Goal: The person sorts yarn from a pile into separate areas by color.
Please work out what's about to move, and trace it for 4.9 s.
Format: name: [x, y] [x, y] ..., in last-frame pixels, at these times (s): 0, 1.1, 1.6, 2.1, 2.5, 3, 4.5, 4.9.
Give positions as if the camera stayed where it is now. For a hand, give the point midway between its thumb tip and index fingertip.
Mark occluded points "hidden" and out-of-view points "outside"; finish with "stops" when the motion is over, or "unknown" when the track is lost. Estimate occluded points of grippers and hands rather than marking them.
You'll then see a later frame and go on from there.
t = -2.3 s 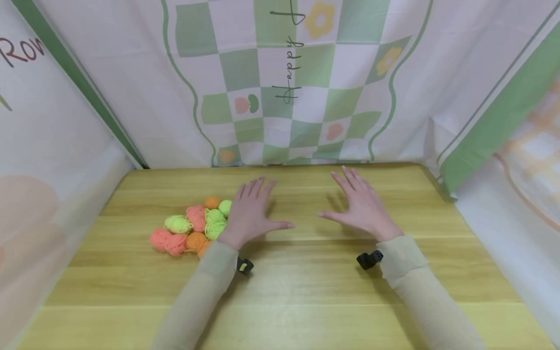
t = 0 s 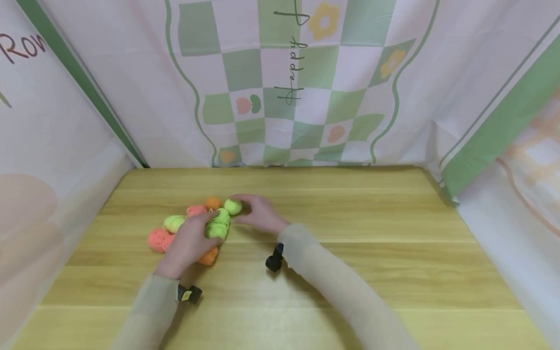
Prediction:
small round neon green yarn ball: [233, 206] [245, 202] [257, 190] [275, 184] [290, 181] [314, 189] [354, 206] [355, 206]
right hand: [243, 209] [254, 202] [266, 192] [284, 185] [300, 182] [323, 189] [365, 205] [366, 205]

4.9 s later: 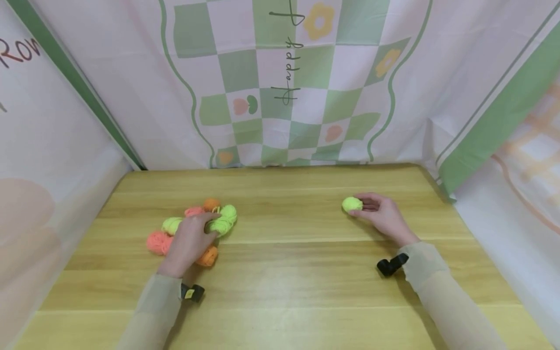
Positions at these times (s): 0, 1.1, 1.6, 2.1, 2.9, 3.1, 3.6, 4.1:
large neon green yarn skein: [224, 221] [238, 211] [255, 206] [281, 206] [309, 212] [311, 209] [318, 204] [327, 193]
left hand: [230, 224] [243, 216] [260, 211] [286, 212] [315, 216] [318, 213] [326, 207] [335, 196]

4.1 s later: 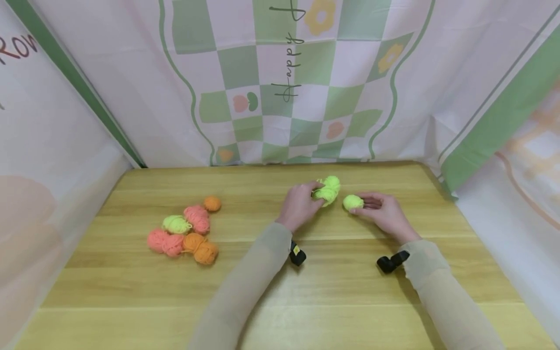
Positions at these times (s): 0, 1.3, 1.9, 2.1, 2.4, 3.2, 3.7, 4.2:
large neon green yarn skein: [328, 191] [334, 200] stops
left hand: [336, 194] [344, 202] [327, 173] [318, 164] [306, 161] [258, 167] [230, 180] [204, 192]

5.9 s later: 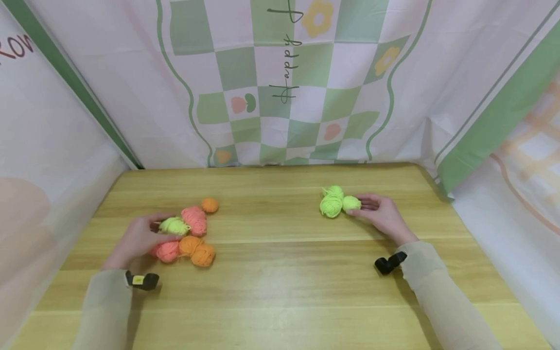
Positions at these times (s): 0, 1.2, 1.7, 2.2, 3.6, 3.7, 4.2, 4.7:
loose yellow-green yarn skein: [174, 227] [174, 223] [171, 215] [174, 206] [224, 190] [227, 190] [239, 188] [252, 186]
left hand: [190, 226] [189, 225] [186, 216] [188, 210] [237, 191] [240, 191] [253, 189] [265, 189]

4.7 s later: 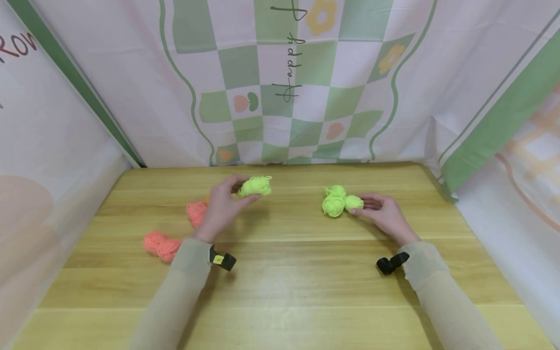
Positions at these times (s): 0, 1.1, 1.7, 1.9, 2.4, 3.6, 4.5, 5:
loose yellow-green yarn skein: [255, 187] [289, 200] [307, 197] [309, 195] [312, 189] [322, 199] stops
left hand: [267, 188] [302, 200] [318, 197] [319, 195] [322, 188] [331, 198] [302, 173] [262, 168]

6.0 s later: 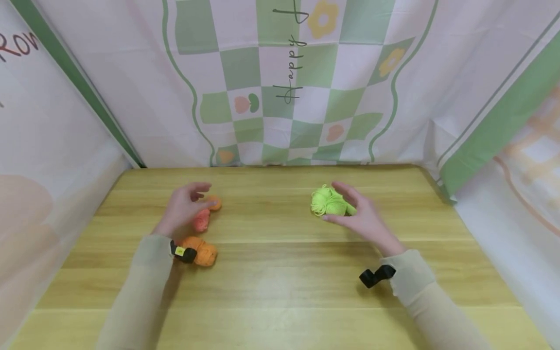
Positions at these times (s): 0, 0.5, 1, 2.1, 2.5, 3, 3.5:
orange yarn skein: [200, 251] [200, 251] [200, 251] [202, 247] [203, 245] [210, 243] [225, 240]
right hand: [339, 199] [288, 229] [250, 248] [213, 249] [214, 248] [222, 245] [237, 241]

